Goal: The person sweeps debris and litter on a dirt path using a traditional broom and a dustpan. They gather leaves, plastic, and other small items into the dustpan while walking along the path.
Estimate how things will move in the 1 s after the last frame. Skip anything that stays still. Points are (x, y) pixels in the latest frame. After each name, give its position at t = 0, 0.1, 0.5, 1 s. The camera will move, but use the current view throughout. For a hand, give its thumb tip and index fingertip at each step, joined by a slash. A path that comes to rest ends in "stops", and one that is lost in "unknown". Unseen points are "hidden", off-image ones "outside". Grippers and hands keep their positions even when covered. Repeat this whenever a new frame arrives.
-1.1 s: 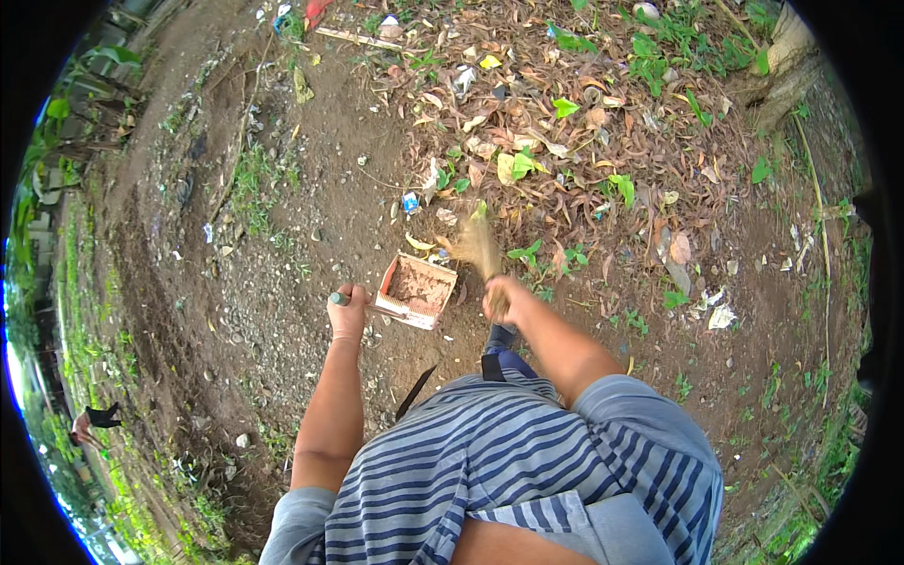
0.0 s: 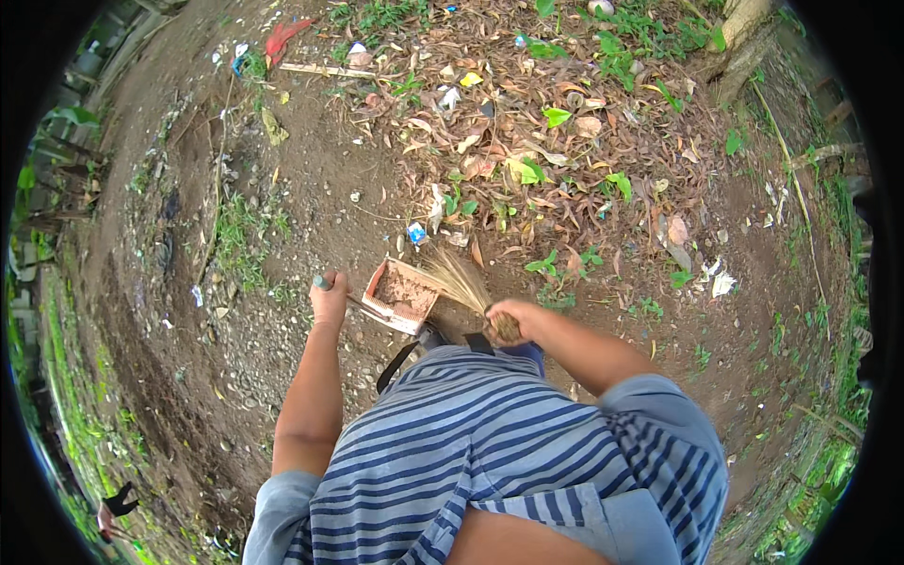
straw stick broom: (463, 287) (467, 281) (449, 192) (467, 176)
long-handled box dustpan: (401, 295) (396, 293) (350, 264) (346, 239)
left hand: (345, 275)/(350, 284) (338, 279)/(342, 288) (305, 269)/(308, 277) (294, 246)/(297, 258)
right hand: (491, 310)/(494, 317) (481, 300)/(485, 308) (437, 266)/(436, 271) (439, 240)/(443, 242)

